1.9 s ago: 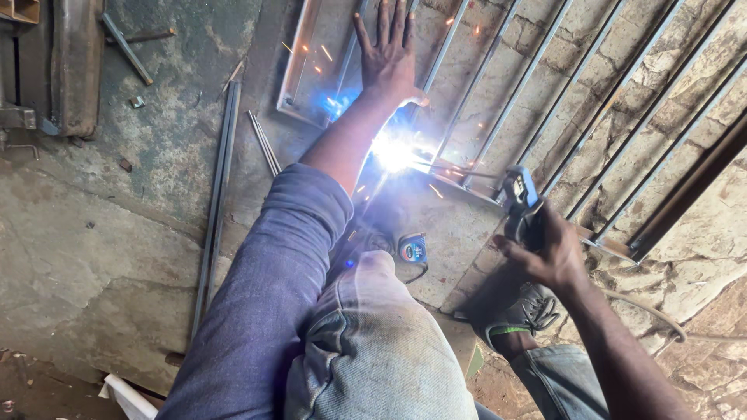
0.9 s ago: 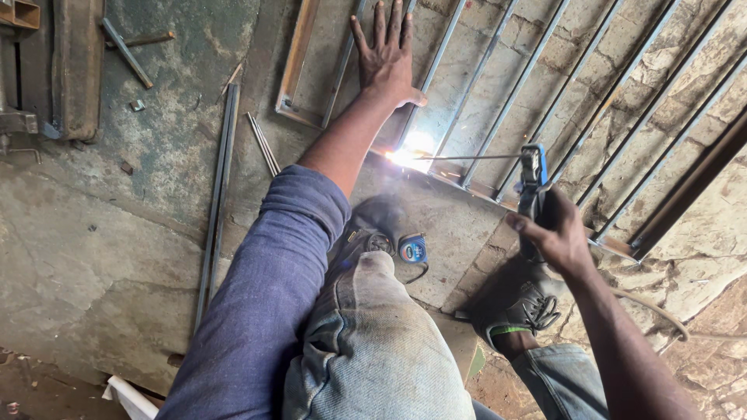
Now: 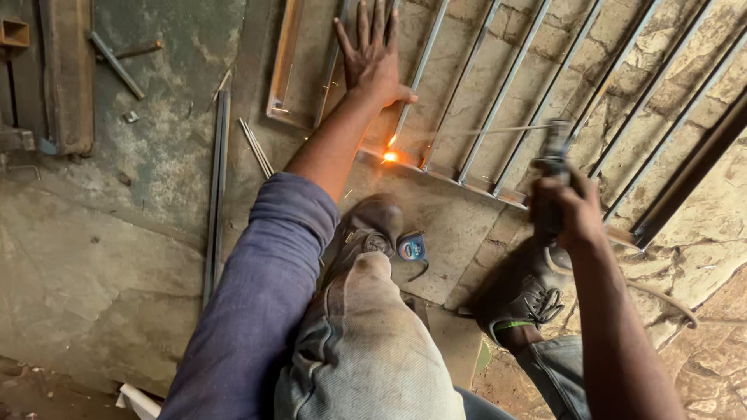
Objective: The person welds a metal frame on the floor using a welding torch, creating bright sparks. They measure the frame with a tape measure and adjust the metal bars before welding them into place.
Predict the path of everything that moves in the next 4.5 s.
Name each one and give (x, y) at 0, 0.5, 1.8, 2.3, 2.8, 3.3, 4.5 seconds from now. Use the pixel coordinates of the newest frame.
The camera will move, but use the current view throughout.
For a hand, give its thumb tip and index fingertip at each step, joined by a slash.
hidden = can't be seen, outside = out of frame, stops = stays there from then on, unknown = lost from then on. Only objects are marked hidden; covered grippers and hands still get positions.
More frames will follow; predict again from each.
welding electrode holder: (551, 175) (642, 292) (626, 305) stops
tape measure: (410, 246) (410, 246) (472, 192) (457, 184) (446, 164) (451, 160) (492, 172)
left hand: (413, 102)/(391, 4) (412, 109)/(403, 27) (430, 205)/(440, 194) (303, 153)/(282, 154) (336, 165)/(324, 162) (335, 163)/(328, 167) (337, 157)/(330, 159)
right hand: (544, 184)/(543, 165) (684, 310)/(668, 290) (471, 191)/(469, 172) (451, 203)/(436, 179) (440, 190)/(430, 171) (443, 179)/(432, 163) (485, 191)/(473, 172)

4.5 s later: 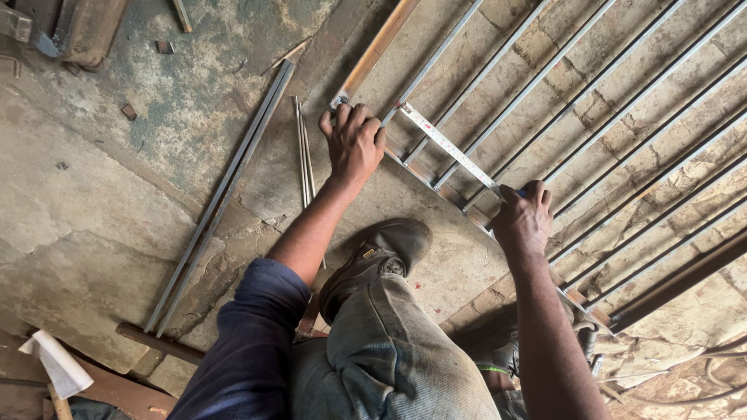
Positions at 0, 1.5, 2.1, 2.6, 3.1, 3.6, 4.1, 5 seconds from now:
welding electrode holder: (589, 350) (589, 395) (590, 392) (733, 334) (540, 215) (518, 212) (488, 222) (511, 216)
tape measure: (510, 196) (462, 280) stops
left hand: (382, 129)/(375, 129) (410, 128)/(474, 64) (438, 81)/(488, 50) (431, 81)/(456, 68) (426, 70)/(425, 60) (433, 68)/(444, 50) (427, 66)/(442, 57) (416, 76)/(416, 68)
right hand: (507, 210)/(500, 189) outside/(597, 391) (600, 415)/(596, 398) outside/(732, 320) (517, 229)/(546, 197) (491, 235)/(533, 191) (468, 251)/(503, 199) (481, 241)/(510, 193)

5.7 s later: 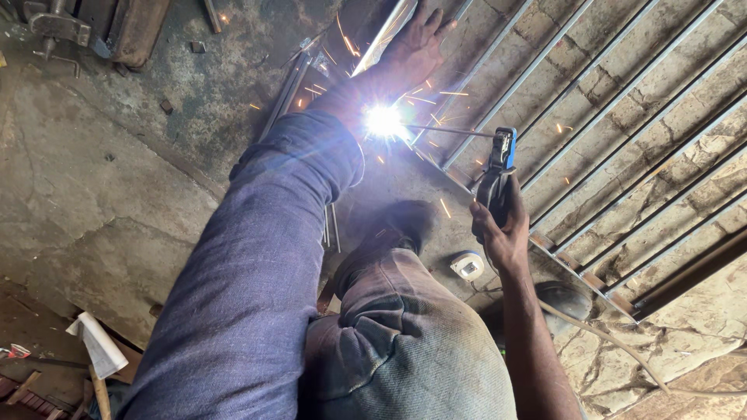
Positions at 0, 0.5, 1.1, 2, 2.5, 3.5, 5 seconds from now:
welding electrode holder: (496, 181) (496, 184) (492, 191) (489, 200) (490, 203) (586, 372) hidden
tape measure: (467, 266) (467, 266) (467, 266) (467, 266) (467, 266) (467, 266) (732, 391)
steel rod: (284, 91) (284, 91) (284, 91) (284, 91) (284, 91) hidden (210, 233)
steel rod: (292, 92) (292, 92) (292, 92) (292, 92) (292, 92) hidden (215, 236)
left hand: (422, 63)/(424, 56) (418, 68)/(421, 62) (415, 74)/(419, 68) (427, 76)/(422, 68) (430, 76)/(423, 66) (417, 73)/(428, 57) (244, 215)/(228, 198)
right hand: (473, 205)/(502, 168) (476, 206)/(506, 173) (472, 214)/(496, 178) (477, 211)/(483, 191) (480, 211)/(486, 188) (624, 372)/(608, 379) outside

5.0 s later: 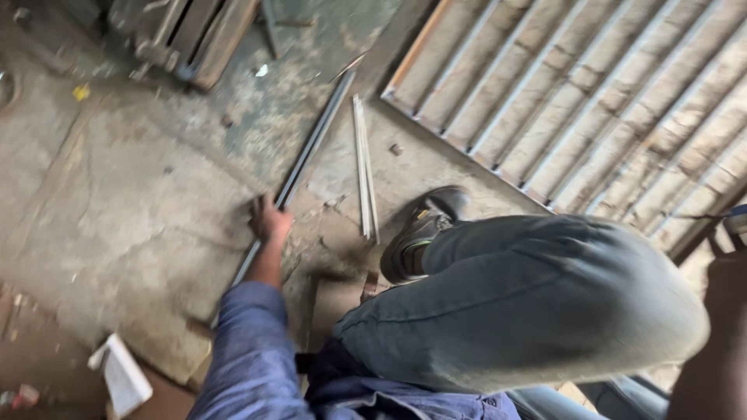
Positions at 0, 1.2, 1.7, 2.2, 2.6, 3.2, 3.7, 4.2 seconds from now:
tape measure: (735, 224) outside outside (705, 224) outside outside outside outside
steel rod: (284, 196) (384, 5) (487, 56) (607, 30) (636, 10) (667, 31) (687, 21) (683, 20)
steel rod: (288, 198) (382, 2) (470, 53) (570, 36) (586, 22) (622, 40) (637, 33) (642, 36)
left hand: (285, 205)/(269, 190) (330, 159)/(329, 152) (445, 114)/(446, 104) (641, 51)/(621, 39) (665, 32)/(657, 13) (680, 46)/(697, 31) (690, 31)/(706, 24) (693, 45)/(717, 29)
right hand: outside outside outside (675, 245)/(655, 219) outside outside outside (718, 300)/(720, 276)

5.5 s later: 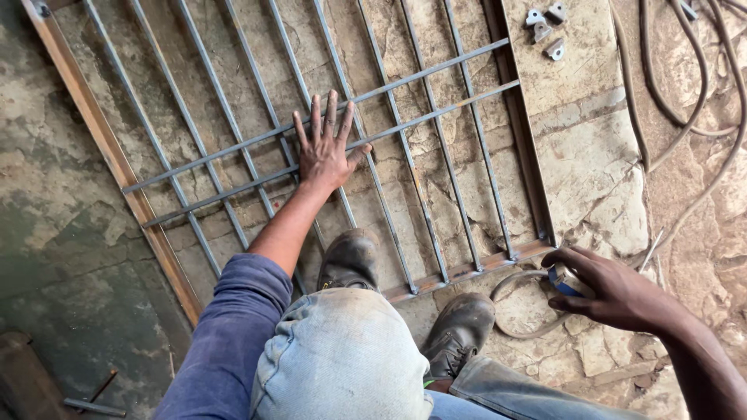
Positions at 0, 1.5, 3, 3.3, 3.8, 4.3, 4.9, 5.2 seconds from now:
tape measure: (566, 281) (576, 261) (522, 130) (524, 126) (519, 126) (503, 142) (535, 139) (554, 125)
steel rod: (321, 114) (338, 82) (338, 82) (338, 82) (338, 82) (338, 82) (338, 82) (315, 27)
steel rod: (335, 152) (350, 123) (330, 89) stops
left hand: (372, 147)/(350, 101) (358, 123)/(371, 108) (502, 122)/(521, 116) (502, 122)/(522, 118) (489, 117)/(513, 111) (483, 113)/(504, 107) outside (331, 22)/(319, 5)
right hand: (546, 303)/(547, 256) (553, 281)/(553, 231) (500, 130)/(504, 106) (498, 129)/(505, 105) (494, 135)/(502, 111) (477, 152)/(486, 129) (528, 149)/(525, 122) (547, 130)/(544, 122)

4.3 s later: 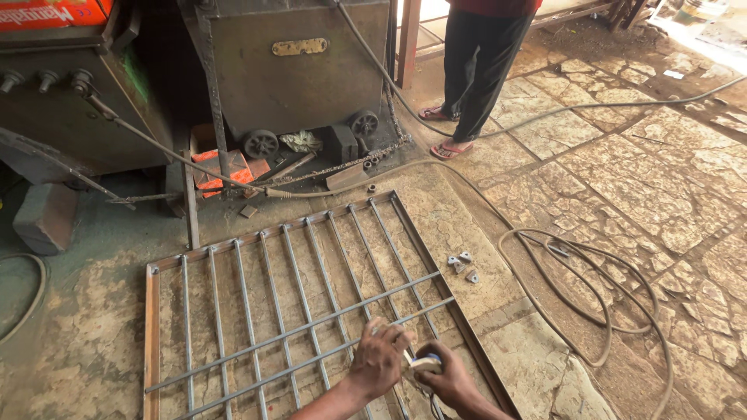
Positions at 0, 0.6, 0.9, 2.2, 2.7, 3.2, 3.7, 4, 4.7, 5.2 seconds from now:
tape measure: (427, 363) (467, 369) (477, 357) (466, 339) (468, 341) (470, 340) (402, 317) (378, 295) (397, 282) (407, 300)
steel rod: (298, 330) (298, 330) (300, 311) (327, 334) (327, 335) (330, 337) (353, 321) stops
steel rod: (315, 359) (315, 359) (315, 359) (315, 359) (315, 359) (315, 359) (315, 359) (315, 359) (343, 367) (343, 381)
left hand: (401, 341)/(411, 334) (271, 296)/(267, 292) (315, 319)/(309, 312) (374, 333)/(373, 324) (373, 331)/(374, 325) (374, 331)/(375, 325) (398, 308)/(397, 322) (387, 289)/(380, 290) (396, 281)/(404, 284) (406, 295)/(410, 300)
right hand: (416, 378)/(418, 360) (466, 379)/(453, 357) (472, 361)/(470, 357) (468, 340)/(463, 338) (470, 342)/(467, 337) (473, 341)/(469, 332) (397, 310)/(409, 305) (358, 306)/(391, 287) (394, 340)/(400, 338) (404, 345)/(401, 349)

